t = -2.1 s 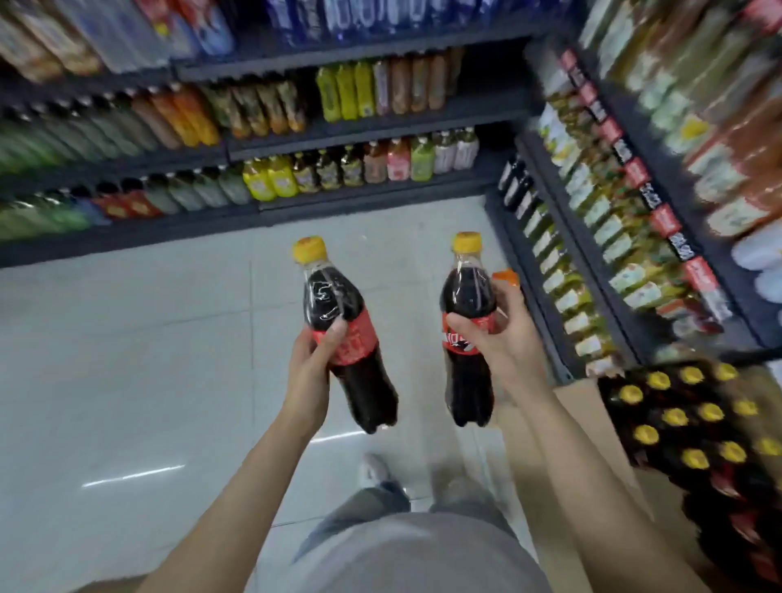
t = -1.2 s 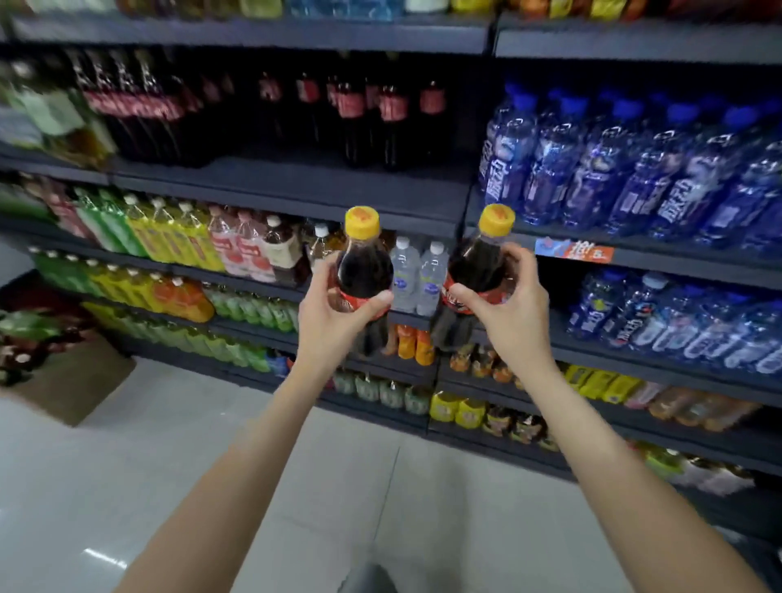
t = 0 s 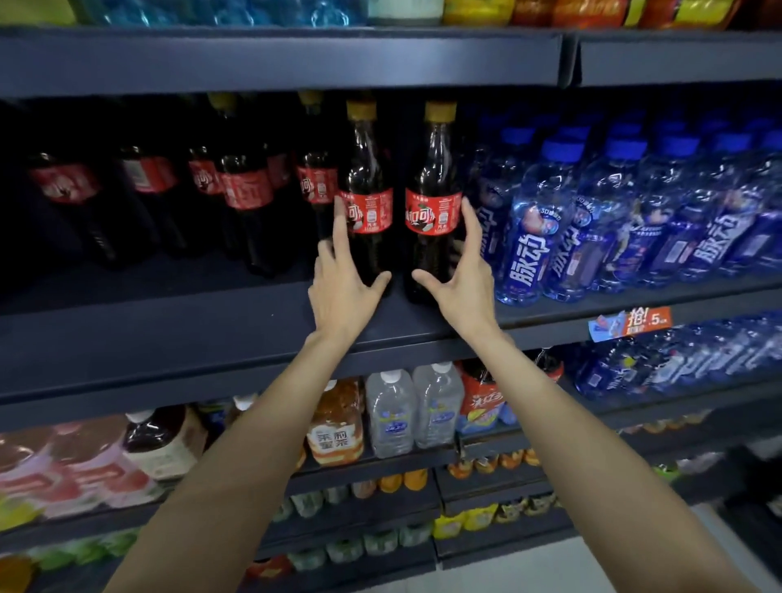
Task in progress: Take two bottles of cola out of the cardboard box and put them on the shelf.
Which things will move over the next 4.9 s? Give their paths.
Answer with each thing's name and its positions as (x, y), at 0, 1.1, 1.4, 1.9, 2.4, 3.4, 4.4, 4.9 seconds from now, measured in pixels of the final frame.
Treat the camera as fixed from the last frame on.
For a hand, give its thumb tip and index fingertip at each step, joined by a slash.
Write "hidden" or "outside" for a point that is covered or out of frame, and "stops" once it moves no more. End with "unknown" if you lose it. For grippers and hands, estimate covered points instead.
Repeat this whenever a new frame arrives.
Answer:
cola bottle with yellow cap: (367, 204) (387, 183) stops
cola bottle with yellow cap: (433, 204) (430, 182) stops
left hand: (389, 272)/(333, 200) (418, 265)/(409, 233) (703, 492)/(706, 462) outside outside unknown
right hand: (414, 272)/(468, 200) (479, 264)/(480, 225) outside unknown

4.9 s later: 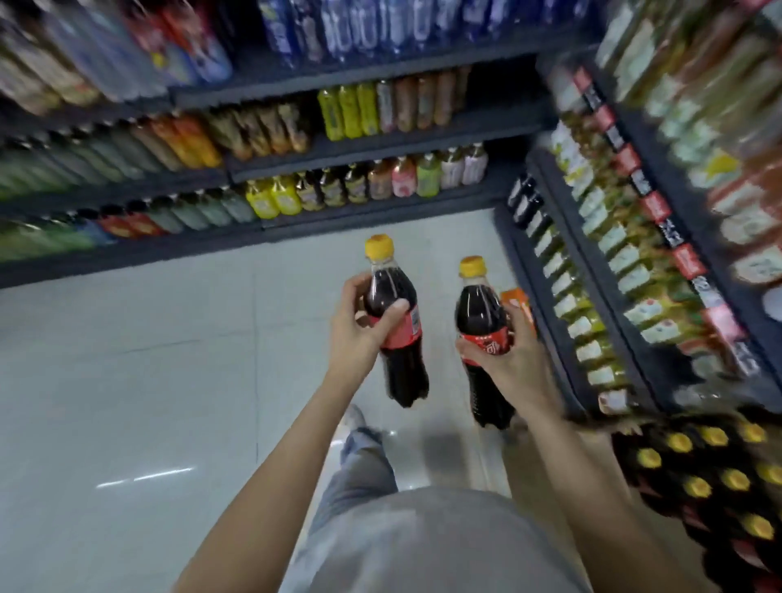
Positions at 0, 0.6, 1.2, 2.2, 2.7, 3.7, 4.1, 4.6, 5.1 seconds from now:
cola bottle with yellow cap: (396, 320) outside outside outside outside stops
cola bottle with yellow cap: (485, 342) (114, 27) outside outside outside stops
cola bottle with yellow cap: (737, 527) (737, 527) (737, 527) (737, 527) (737, 527) (737, 527) (737, 527) (737, 527) (719, 532)
left hand: (406, 304)/(382, 288) (50, 51)/outside outside outside outside (351, 325)/(359, 325) (488, 387)/(491, 388) (671, 525)/(682, 508) (682, 522)/(673, 469)
right hand: (456, 342)/(488, 306) (132, 70)/(142, 22) outside outside outside (386, 438)/(409, 440) (573, 557)/(586, 551) (718, 582)/(741, 569) (685, 526)/(728, 521)

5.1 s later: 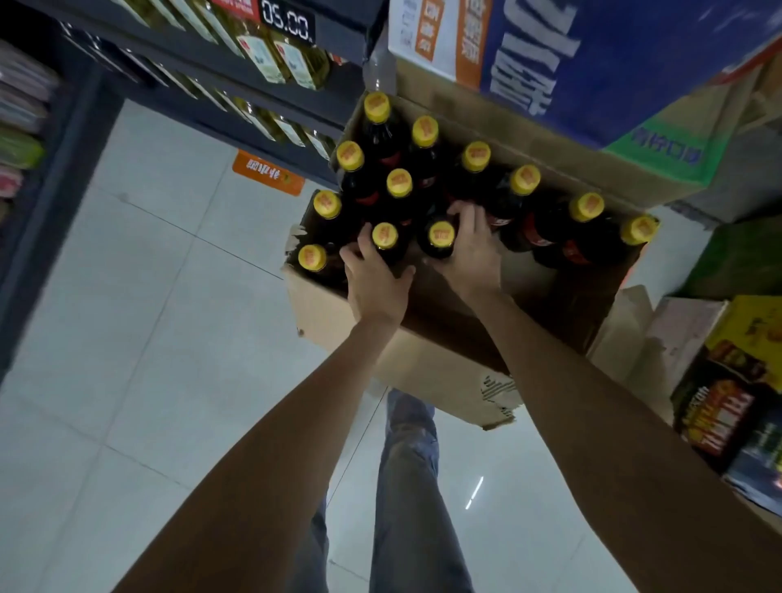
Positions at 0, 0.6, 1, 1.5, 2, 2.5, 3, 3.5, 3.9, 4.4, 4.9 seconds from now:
cola bottle with yellow cap: (387, 242) (399, 262) (239, 386) outside hidden hidden hidden hidden hidden hidden hidden
cola bottle with yellow cap: (440, 240) (500, 290) (377, 331) outside outside hidden hidden hidden hidden hidden hidden
left hand: (411, 265)/(366, 225) (420, 277)/(386, 234) (300, 393)/(240, 324) outside outside unknown
right hand: (427, 259)/(449, 214) (463, 313)/(512, 266) (371, 350)/(408, 274) outside outside unknown

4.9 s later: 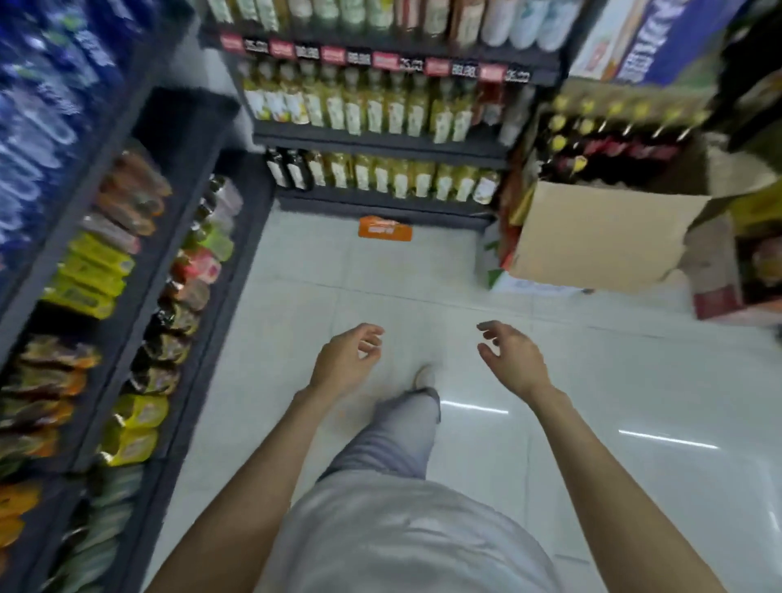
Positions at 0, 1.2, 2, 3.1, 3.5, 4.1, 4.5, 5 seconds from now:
cola bottle with yellow cap: (553, 152) (547, 154) (580, 121) outside outside hidden hidden hidden
cola bottle with yellow cap: (572, 170) (558, 187) (632, 98) (275, 377) outside hidden hidden hidden
left hand: (376, 351)/(382, 336) (541, 176)/(532, 151) (586, 137)/(556, 123) (275, 547)/outside outside unknown
right hand: (481, 344)/(480, 326) (567, 195)/(544, 177) (617, 117)/(628, 87) (273, 409)/(222, 362) outside unknown

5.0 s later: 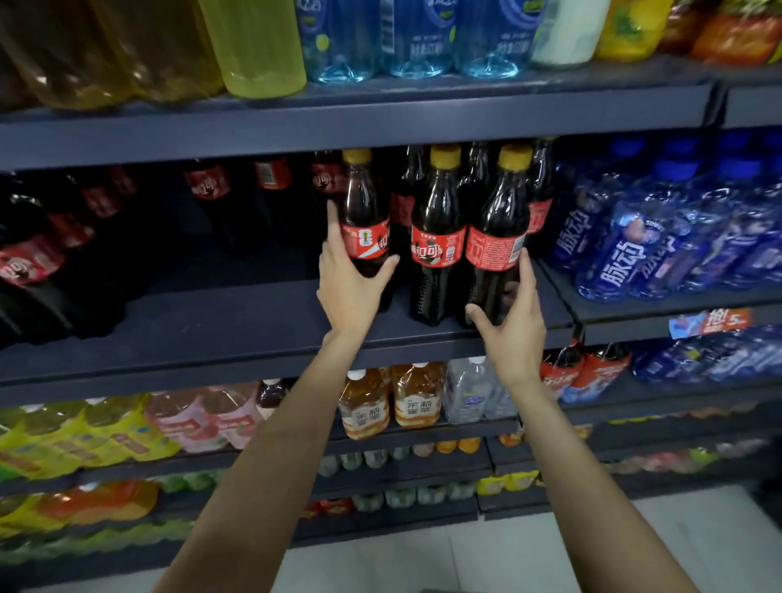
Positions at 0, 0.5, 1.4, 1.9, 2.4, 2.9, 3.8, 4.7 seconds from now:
left hand: (399, 250)/(327, 202) (389, 253)/(332, 212) outside outside outside outside unknown
right hand: (469, 305)/(529, 250) (476, 305)/(529, 251) outside outside unknown

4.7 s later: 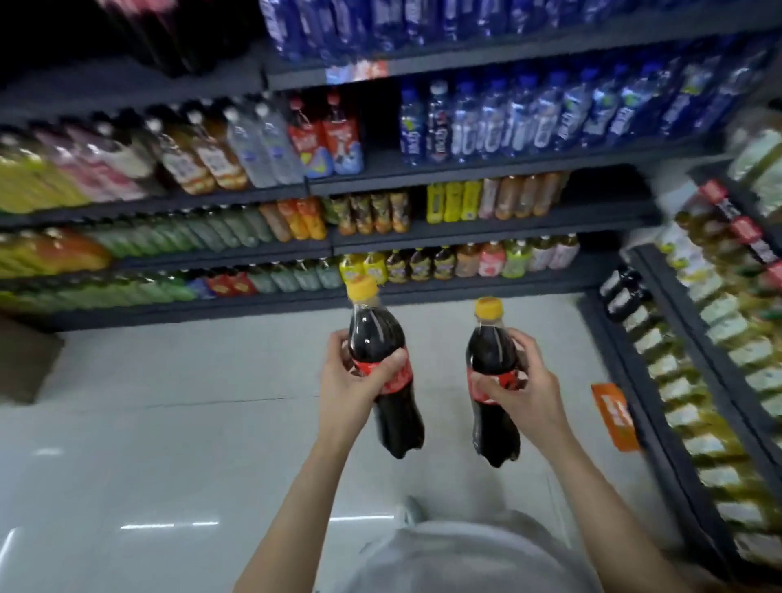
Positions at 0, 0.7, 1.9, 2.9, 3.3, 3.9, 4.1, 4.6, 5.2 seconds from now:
cola bottle with yellow cap: (385, 367) (130, 87) (99, 2) (119, 7) (119, 7) hidden hidden hidden hidden
cola bottle with yellow cap: (494, 381) (213, 61) outside outside outside hidden hidden hidden hidden
left hand: (402, 359)/(372, 342) (156, 91)/(119, 86) outside (118, 38)/(87, 17) (153, 55)/(158, 44) (388, 307)/(396, 303) (467, 395)/(478, 397) outside outside
right hand: (471, 381)/(495, 335) (219, 86)/(230, 40) (207, 29)/outside (228, 44)/outside (236, 79)/(243, 57) (410, 363)/(424, 356) (491, 500)/(506, 498) outside outside

